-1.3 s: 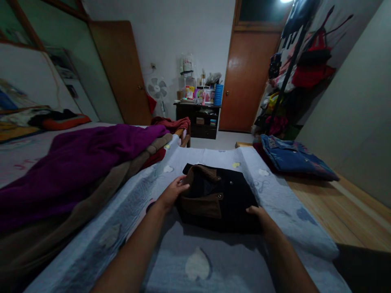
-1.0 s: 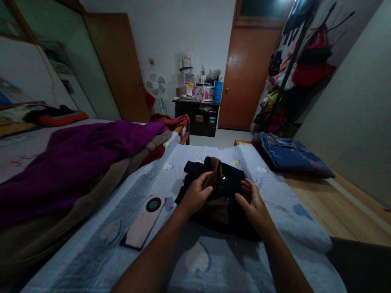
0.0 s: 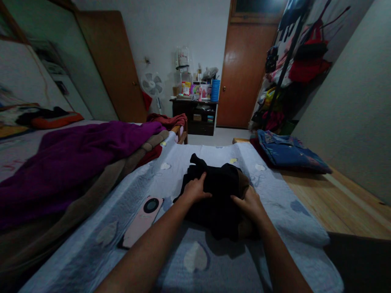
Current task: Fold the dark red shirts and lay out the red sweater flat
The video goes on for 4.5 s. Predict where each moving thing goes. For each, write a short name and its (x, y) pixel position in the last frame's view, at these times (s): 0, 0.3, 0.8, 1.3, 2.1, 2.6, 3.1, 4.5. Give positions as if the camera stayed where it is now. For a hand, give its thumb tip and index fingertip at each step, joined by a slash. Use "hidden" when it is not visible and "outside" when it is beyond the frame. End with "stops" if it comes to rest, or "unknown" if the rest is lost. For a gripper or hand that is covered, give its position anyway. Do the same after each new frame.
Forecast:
black top with brown collar: (218, 198) (219, 197) (226, 176) (220, 195) (217, 197) (204, 207) (204, 211) (218, 207)
left hand: (210, 196)/(204, 173) (210, 191)/(216, 177) (176, 137)/(180, 132) (181, 177)/(169, 162) (192, 175)/(185, 162) unknown
right hand: (233, 195)/(237, 183) (239, 191)/(237, 187) (262, 184)/(267, 177) (259, 177)/(266, 182) (226, 165)/(224, 162) (225, 166)/(225, 165) (201, 185)/(201, 179) (228, 154)/(229, 153)

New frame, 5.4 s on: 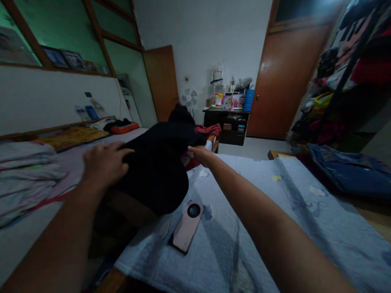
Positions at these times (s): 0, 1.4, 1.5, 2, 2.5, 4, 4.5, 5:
black top with brown collar: (150, 167) (132, 163) stops
blue floral shirt: (354, 173) (354, 173) (354, 173) (354, 173) hidden (278, 228) (282, 233) (282, 210)
left hand: (134, 164)/(136, 156) (209, 197)/(213, 189) (222, 202)/(225, 193) (244, 209)/(240, 198) (244, 209)/(240, 198) (239, 195)/(237, 186) (249, 210)/(248, 204) (229, 169)/(231, 168)
right hand: (188, 153)/(190, 155) (246, 197)/(243, 192) (256, 189)/(255, 185) (344, 183)/(348, 184) unknown

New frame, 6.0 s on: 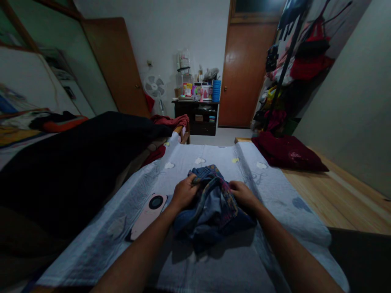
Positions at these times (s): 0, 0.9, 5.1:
blue floral shirt: (211, 210) (202, 219) (110, 116)
left hand: (199, 184)/(200, 183) (197, 186)/(185, 172) (90, 141)/(75, 113)
right hand: (227, 191)/(228, 193) (221, 186)/(232, 176) unknown

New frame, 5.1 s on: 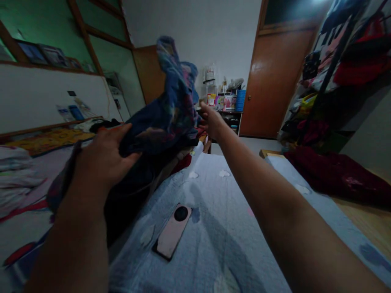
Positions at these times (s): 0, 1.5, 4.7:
blue floral shirt: (156, 130) (164, 149) (164, 149)
dark red sweater: (336, 176) (336, 176) (369, 181)
left hand: (140, 153)/(133, 128) (167, 121)/(152, 111) (250, 202)/(247, 190)

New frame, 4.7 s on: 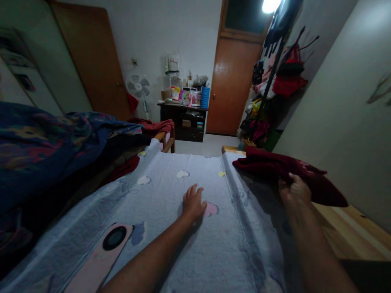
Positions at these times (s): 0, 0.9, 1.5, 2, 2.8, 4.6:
dark red sweater: (287, 172) (276, 186) (240, 156) (194, 178) (187, 214) (190, 239)
left hand: (204, 202)/(203, 189) (262, 185)/(257, 173) (214, 165)/(215, 153) (179, 170)/(175, 162) unknown
right hand: (287, 173)/(294, 175) (296, 192)/(294, 194) (262, 165)/(259, 159) (214, 175)/(214, 170) (222, 241)/(218, 241) (223, 191)/(221, 186)

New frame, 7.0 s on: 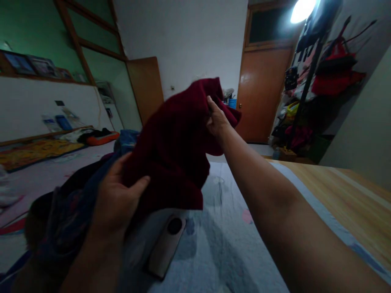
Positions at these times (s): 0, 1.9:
dark red sweater: (174, 146) (146, 168)
left hand: (152, 174)/(137, 154) (106, 147)/(104, 150)
right hand: (208, 102)/(200, 107) (215, 217)/(210, 215)

